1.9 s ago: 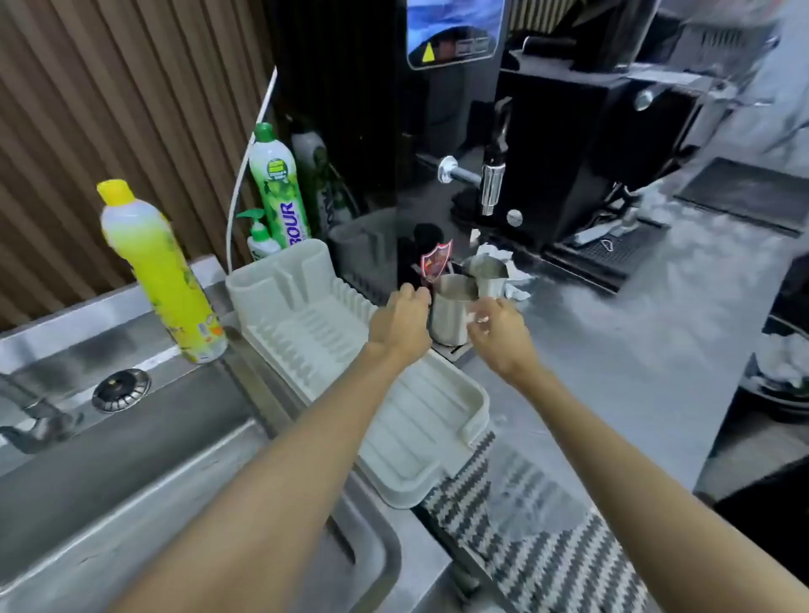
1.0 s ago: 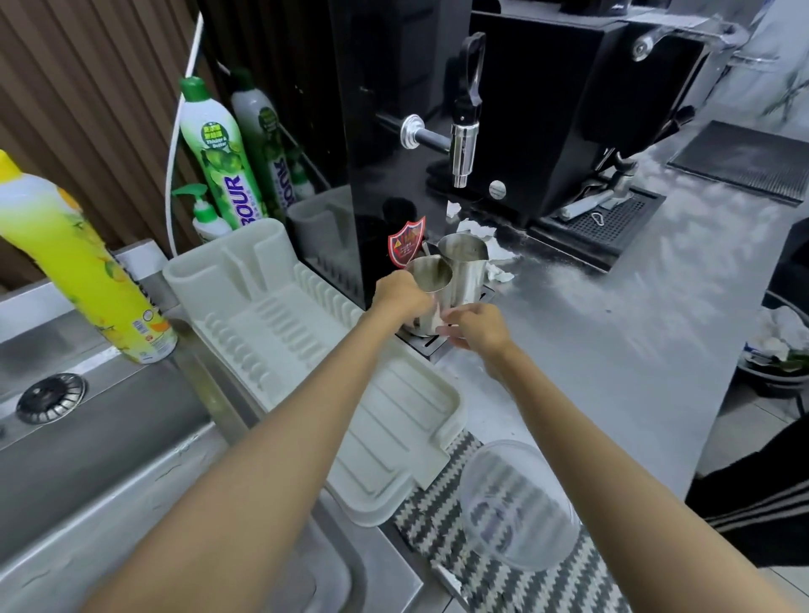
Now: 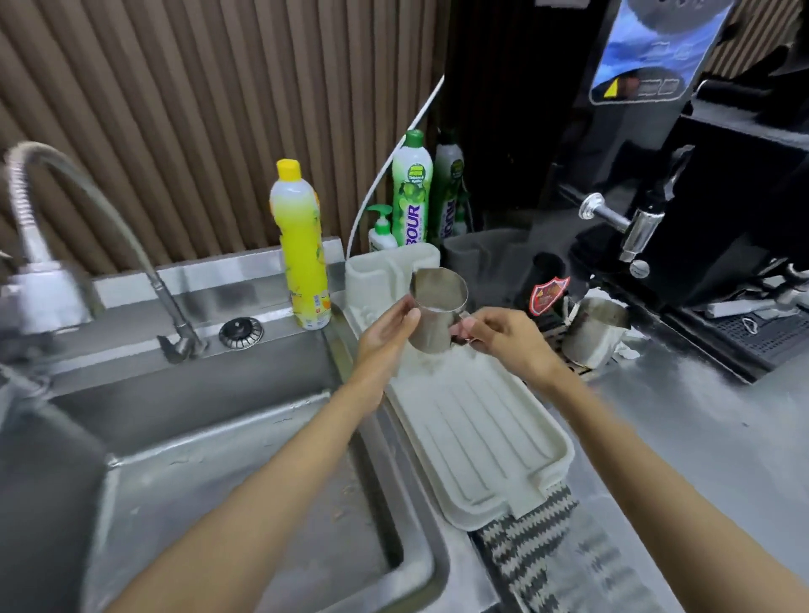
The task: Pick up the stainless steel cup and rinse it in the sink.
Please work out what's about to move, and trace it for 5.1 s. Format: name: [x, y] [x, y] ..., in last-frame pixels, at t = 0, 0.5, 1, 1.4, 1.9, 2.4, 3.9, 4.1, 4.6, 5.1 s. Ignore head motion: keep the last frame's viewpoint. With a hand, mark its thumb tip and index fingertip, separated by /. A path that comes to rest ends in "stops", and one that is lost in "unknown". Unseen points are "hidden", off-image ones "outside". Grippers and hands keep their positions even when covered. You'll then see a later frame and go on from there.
small stainless steel cup with handle: [436, 310] [217, 376] [191, 381] [191, 365] [178, 379] [178, 386] [148, 375] [145, 381] [116, 373] [160, 371]
metal faucet lever: [168, 349] [168, 349] [168, 349] [153, 344] [136, 347] [95, 353] stops
left hand: [420, 313]/[413, 295] [191, 391]/[183, 370] [154, 361]/[143, 363] [164, 348]/[165, 360] [159, 331]/[164, 357] [138, 380]/[165, 387] [146, 423]/[125, 373] [153, 402]/[136, 367] [110, 409]/[97, 344] [155, 396]/[139, 360]
right hand: [460, 321]/[451, 334] [239, 381]/[232, 394] [215, 372]/[209, 391] [217, 359]/[210, 374] [204, 368]/[198, 383] [205, 374]/[200, 392] [150, 336]/[154, 348] [149, 331]/[154, 353] [158, 369]/[150, 378] [156, 322]/[165, 338]

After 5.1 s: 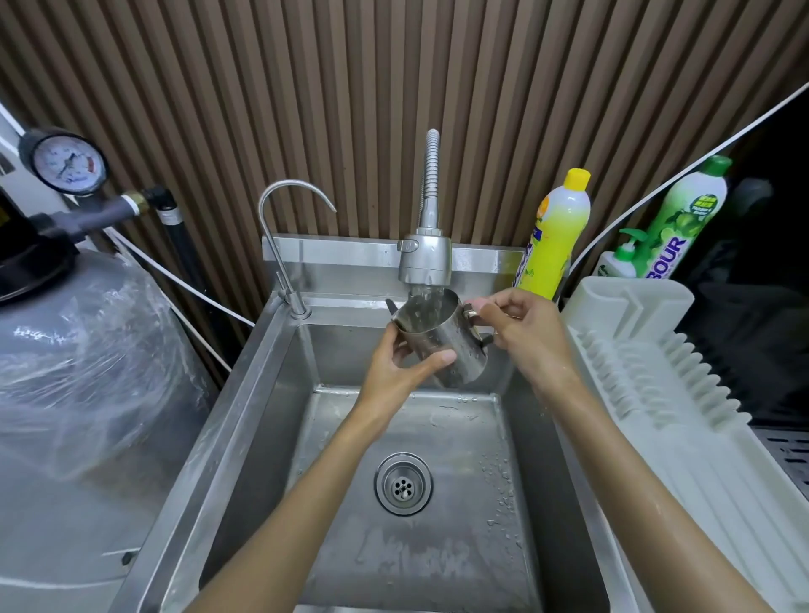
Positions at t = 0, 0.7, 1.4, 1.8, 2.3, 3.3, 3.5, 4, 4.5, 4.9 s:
small stainless steel cup with handle: [441, 336] [419, 343] [420, 352] [411, 347] [436, 322] [429, 332] [437, 331] [401, 360] [440, 337] [425, 315]
left hand: [459, 360]/[427, 322] [426, 371]/[414, 308] [439, 351]/[407, 313] [426, 346]/[407, 295] [448, 354]/[423, 293] [439, 368]/[424, 296] [456, 349]/[427, 294] [434, 342]/[419, 313] [458, 369]/[423, 314] [451, 346]/[411, 286]
right hand: [471, 297]/[478, 313] [466, 363]/[471, 367] [465, 317]/[462, 334] [460, 350]/[451, 348] [485, 326]/[490, 333] [463, 351]/[470, 358] [477, 316]/[478, 324] [448, 364]/[449, 383] [480, 337]/[494, 345] [471, 327]/[481, 329]

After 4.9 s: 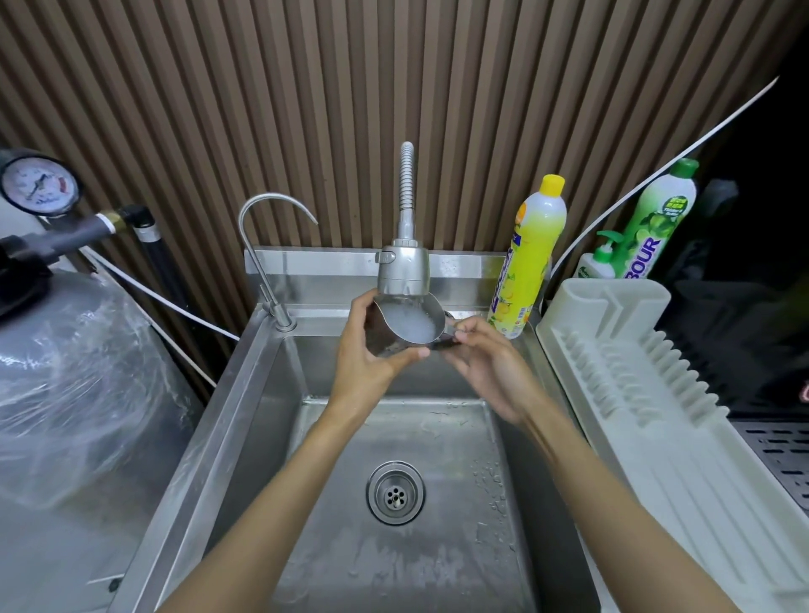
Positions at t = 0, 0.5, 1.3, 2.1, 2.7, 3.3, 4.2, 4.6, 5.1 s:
small stainless steel cup with handle: [406, 325] [417, 389] [383, 324] [408, 333] [401, 342] [404, 352] [392, 336] [434, 386] [401, 318]
left hand: [433, 354]/[391, 297] [439, 373]/[394, 355] [420, 343]/[370, 293] [436, 356]/[400, 326] [407, 408]/[402, 377] [405, 414]/[400, 365] [403, 367]/[377, 289] [439, 387]/[413, 365] [425, 345]/[380, 287]
right hand: [452, 334]/[462, 336] [450, 348]/[453, 360] [424, 334]/[423, 335] [441, 307]/[449, 308] [410, 383]/[401, 370] [416, 388]/[422, 394] [425, 354]/[434, 367] [439, 341]/[468, 351] [446, 320]/[467, 327]

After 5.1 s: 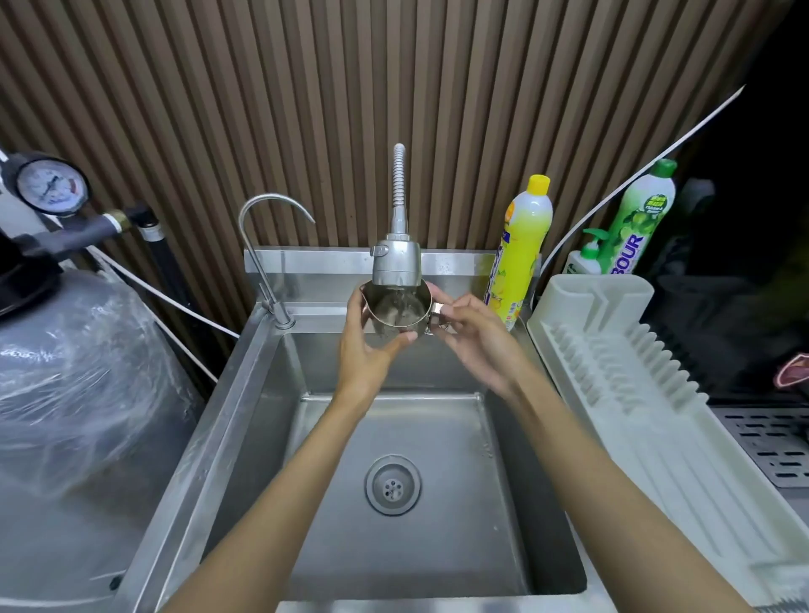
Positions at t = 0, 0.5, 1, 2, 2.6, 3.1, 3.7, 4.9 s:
small stainless steel cup with handle: [396, 310] [393, 364] [406, 325] [424, 355] [386, 325] [430, 370] [387, 338] [397, 330]
left hand: [419, 334]/[376, 281] [421, 362]/[380, 314] [428, 352]/[387, 326] [437, 377]/[397, 356] [410, 354]/[365, 309] [441, 366]/[404, 354] [412, 356]/[372, 307] [427, 348]/[376, 303]
right hand: [437, 311]/[458, 317] [435, 353]/[427, 358] [440, 313]/[455, 313] [444, 318]/[457, 326] [423, 337]/[429, 340] [452, 325]/[462, 345] [424, 342]/[435, 348] [433, 335]/[434, 339]

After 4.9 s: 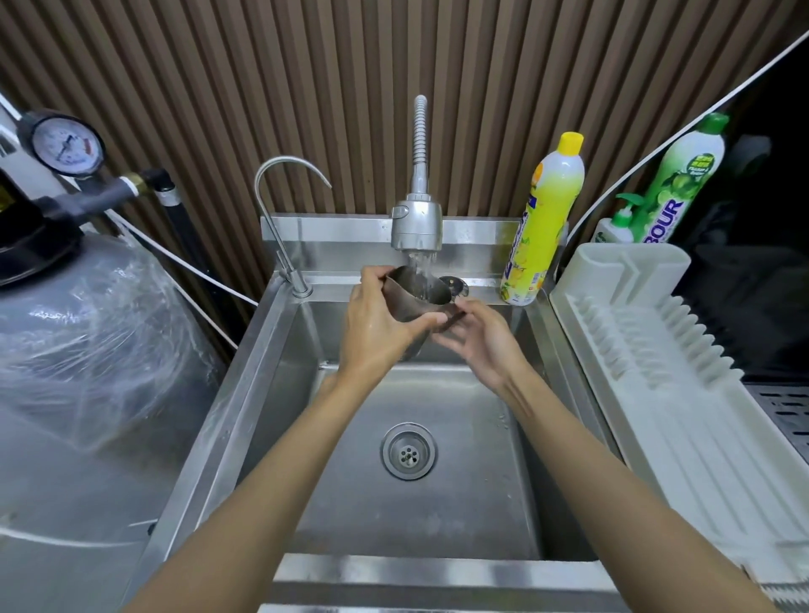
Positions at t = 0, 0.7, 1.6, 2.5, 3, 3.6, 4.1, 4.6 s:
small stainless steel cup with handle: [416, 297] [458, 303] [417, 328] [406, 295] [432, 332] [412, 285] [412, 326] [424, 322]
left hand: [447, 315]/[395, 268] [456, 305]/[440, 291] [449, 316]/[402, 294] [437, 317]/[391, 268] [442, 323]/[400, 318] [430, 311]/[386, 277] [429, 301]/[388, 295] [441, 361]/[426, 339]
right hand: [452, 303]/[454, 306] [464, 262]/[481, 268] [467, 298]/[464, 303] [446, 304]/[450, 300] [463, 284]/[464, 302] [450, 274]/[455, 274] [449, 297]/[439, 301] [424, 301]/[427, 295]

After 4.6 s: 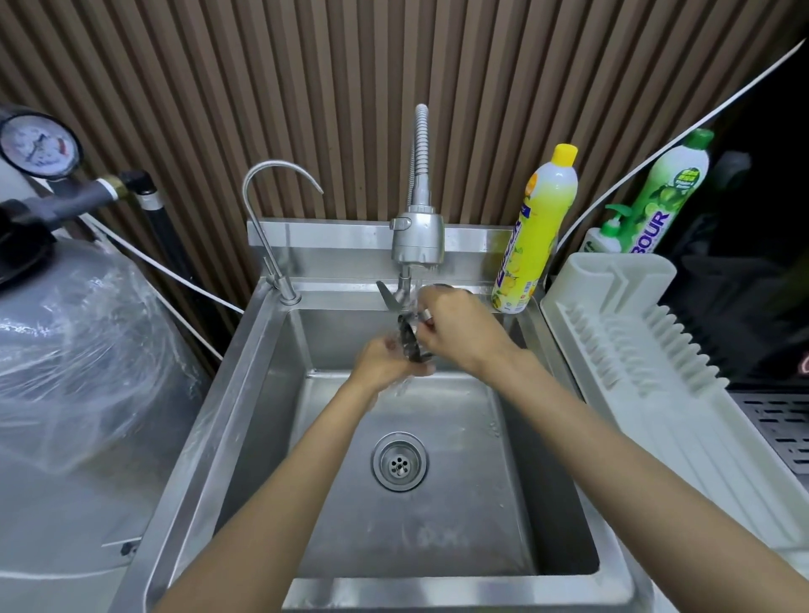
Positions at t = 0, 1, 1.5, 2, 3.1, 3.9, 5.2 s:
small stainless steel cup with handle: [421, 334] [428, 332] [423, 298] [432, 333] [414, 334] [415, 308] [417, 305]
left hand: [439, 374]/[422, 351] [432, 359]/[396, 316] [449, 311]/[399, 256] [440, 320]/[396, 315] [445, 319]/[391, 297] [431, 338]/[393, 292] [437, 336]/[396, 291]
right hand: [422, 313]/[424, 307] [453, 325]/[464, 329] [463, 307]/[457, 305] [464, 284]/[463, 294] [454, 308]/[433, 317] [455, 307]/[461, 307] [462, 300]/[476, 298]

